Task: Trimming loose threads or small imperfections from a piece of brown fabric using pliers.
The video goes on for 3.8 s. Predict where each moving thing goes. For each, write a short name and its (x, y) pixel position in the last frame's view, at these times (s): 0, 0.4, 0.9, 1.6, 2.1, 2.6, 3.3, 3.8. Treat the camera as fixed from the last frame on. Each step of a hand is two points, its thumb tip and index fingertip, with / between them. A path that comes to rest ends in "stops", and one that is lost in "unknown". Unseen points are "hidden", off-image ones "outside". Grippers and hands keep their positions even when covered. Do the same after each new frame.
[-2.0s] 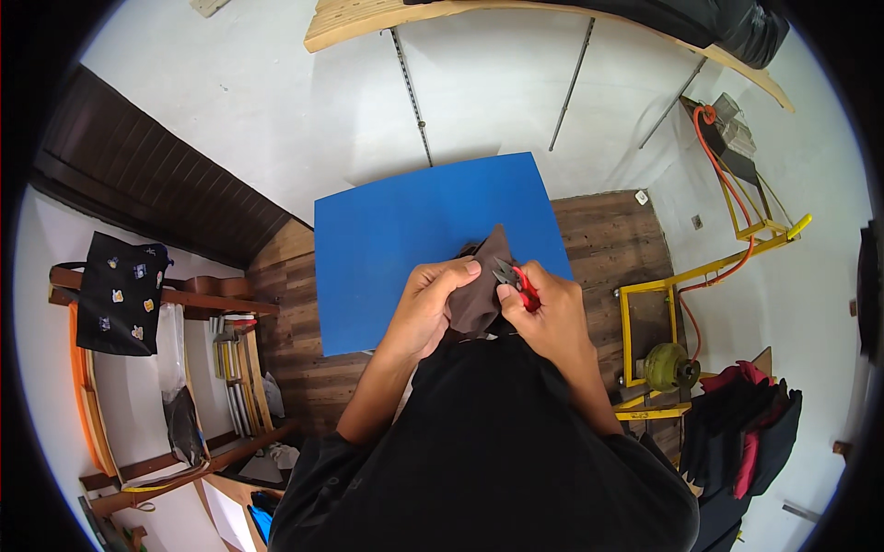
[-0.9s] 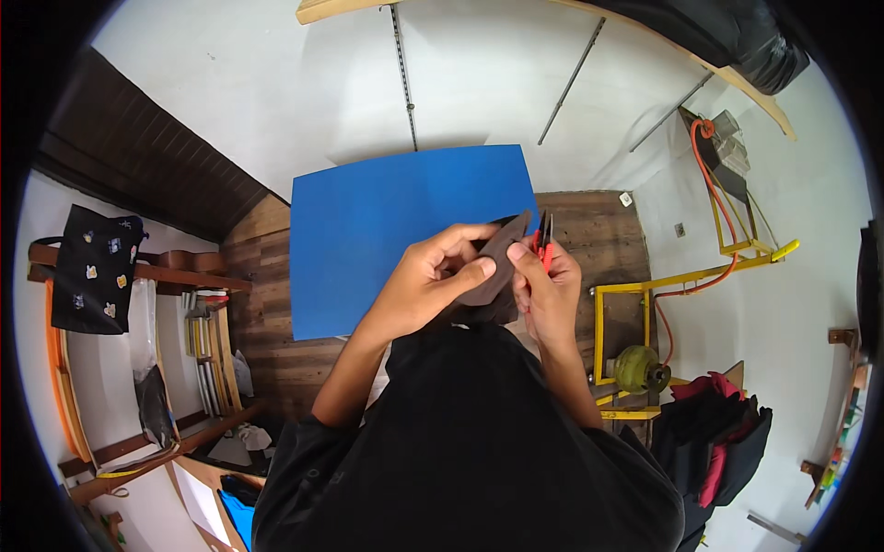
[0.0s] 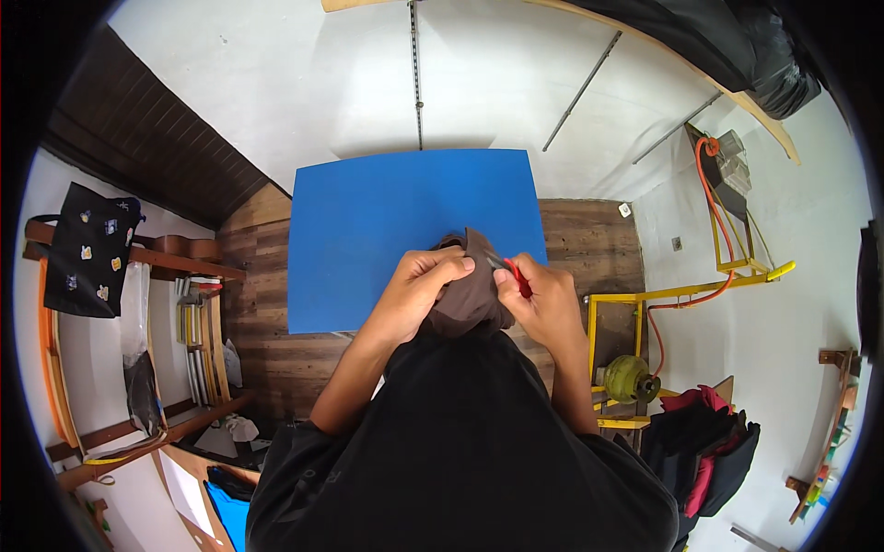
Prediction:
brown fabric garment: (468, 290) (472, 292) (481, 283) (483, 278) (468, 285) (462, 285) (474, 270) (508, 220)
red-handled thread snips: (512, 272) (511, 279) (516, 290) (542, 265) (511, 276) (506, 263) (525, 207) (634, 158)
left hand: (467, 258)/(458, 286) (477, 247)/(463, 277) (491, 236)/(480, 262) (483, 235)/(490, 247) (457, 274)/(480, 262) (462, 266)/(479, 256) (487, 173)/(485, 191) (465, 222)/(465, 200)
right hand: (498, 276)/(517, 278) (499, 285)/(520, 287) (505, 293)/(528, 290) (522, 274)/(528, 269) (493, 276)/(509, 281) (491, 260)/(503, 267) (499, 205)/(506, 197) (608, 141)/(607, 151)

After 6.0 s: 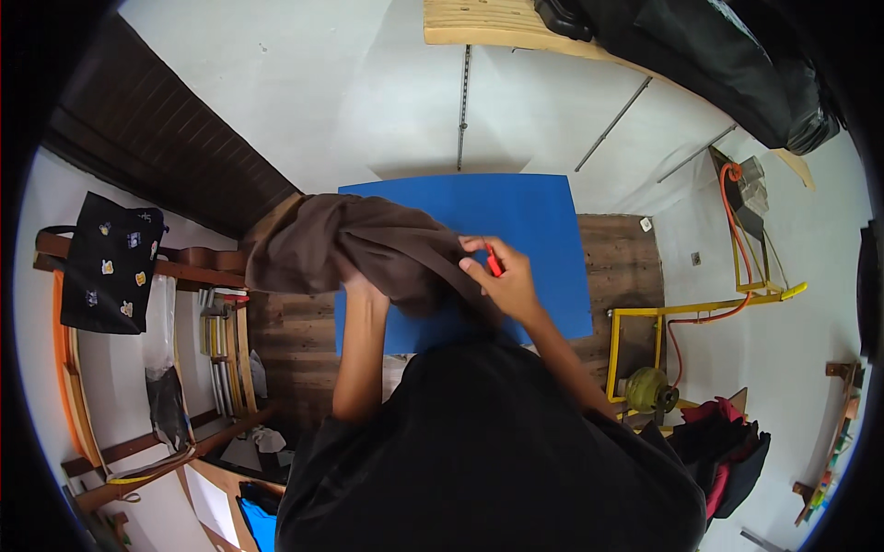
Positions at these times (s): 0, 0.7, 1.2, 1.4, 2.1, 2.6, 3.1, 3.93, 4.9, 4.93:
brown fabric garment: (376, 255) (342, 312) (408, 227) (464, 233) (465, 280) (467, 242) (367, 220) (488, 265) (473, 285) (474, 285)
red-handled thread snips: (492, 261) (462, 263) (671, 211) (721, 233) (567, 229) (512, 253) (484, 294) (623, 216) (542, 267) (542, 267)
left hand: (358, 220)/(368, 210) (245, 242)/(260, 265) (246, 243)/(269, 218) (332, 264)/(341, 243) (502, 220)/(504, 226) (458, 182)/(465, 187) (222, 126)/(240, 107) (389, 255)/(382, 241) (448, 270)/(437, 270) (450, 275)/(443, 272)
right hand: (466, 260)/(471, 247) (450, 237)/(443, 244) (658, 186)/(654, 206) (711, 203)/(699, 222) (520, 226)/(533, 217) (474, 270)/(489, 257) (467, 305)/(479, 299) (590, 210)/(601, 208) (501, 264)/(507, 259) (501, 265)/(506, 259)

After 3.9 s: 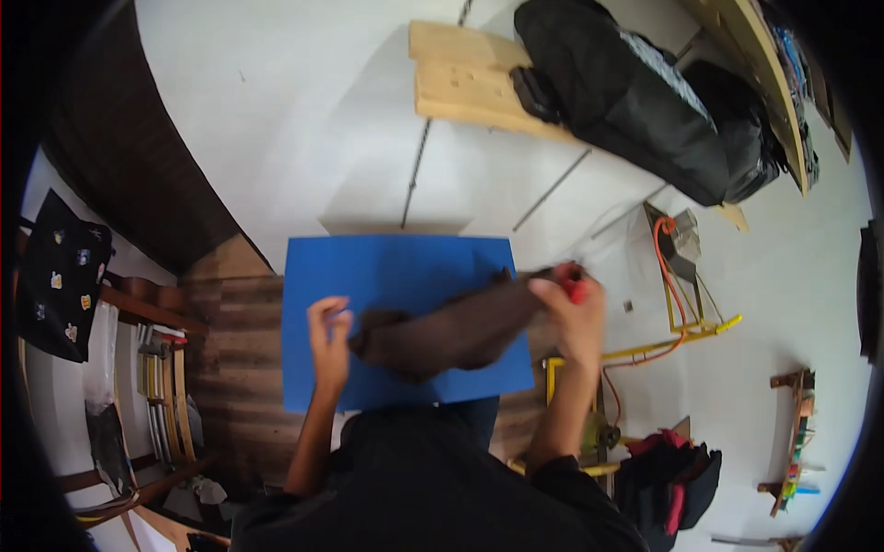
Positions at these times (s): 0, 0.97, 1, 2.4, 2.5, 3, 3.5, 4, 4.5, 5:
brown fabric garment: (449, 331) (437, 351) (437, 351) (448, 326) (453, 327) (453, 328) (434, 341) stops
red-handled thread snips: (575, 286) (500, 333) (500, 334) (482, 335) (484, 338) (477, 349) (472, 349) (464, 356) (474, 350) (470, 347)
left hand: (347, 316)/(341, 301) (415, 337)/(404, 336) (416, 341)/(409, 338) (446, 359)/(449, 318) (452, 369)/(454, 319) (446, 349)/(456, 334) (438, 378)/(446, 336) (433, 366)/(443, 341) (443, 387)/(454, 345) (437, 365)/(446, 340)
right hand: (545, 281)/(554, 279) (464, 331)/(468, 326) (463, 332)/(467, 326) (466, 349)/(478, 320) (467, 351)/(483, 324) (463, 358)/(482, 335) (459, 358)/(473, 338) (450, 362)/(462, 341) (460, 359)/(472, 335) (455, 355)/(466, 330)

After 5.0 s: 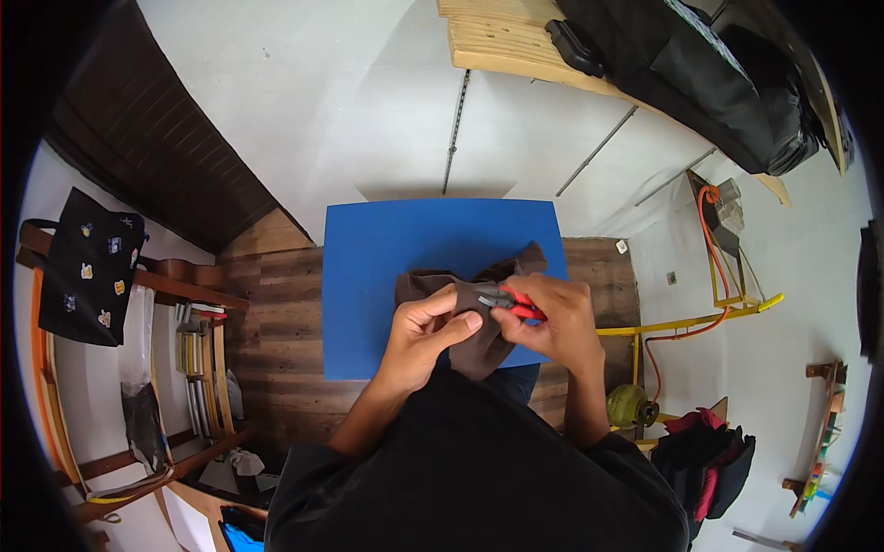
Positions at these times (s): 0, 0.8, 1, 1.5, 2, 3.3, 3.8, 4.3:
brown fabric garment: (472, 295) (507, 291) (507, 295) (489, 306) (477, 304) (489, 293) (481, 295) (482, 298)
red-handled thread snips: (512, 304) (530, 304) (534, 309) (524, 313) (510, 309) (517, 316) (518, 305) (508, 321)
left hand: (478, 322)/(488, 296) (505, 316)/(514, 288) (508, 327)/(517, 296) (490, 350)/(504, 315) (480, 341)/(492, 310) (484, 318)/(500, 307) (487, 335)/(497, 299) (469, 332)/(488, 313)
right hand: (497, 313)/(509, 286) (520, 313)/(533, 289) (521, 318)/(537, 294) (511, 322)/(524, 299) (496, 318)/(511, 298) (507, 323)/(520, 304) (505, 311)/(519, 295) (496, 329)/(513, 309)

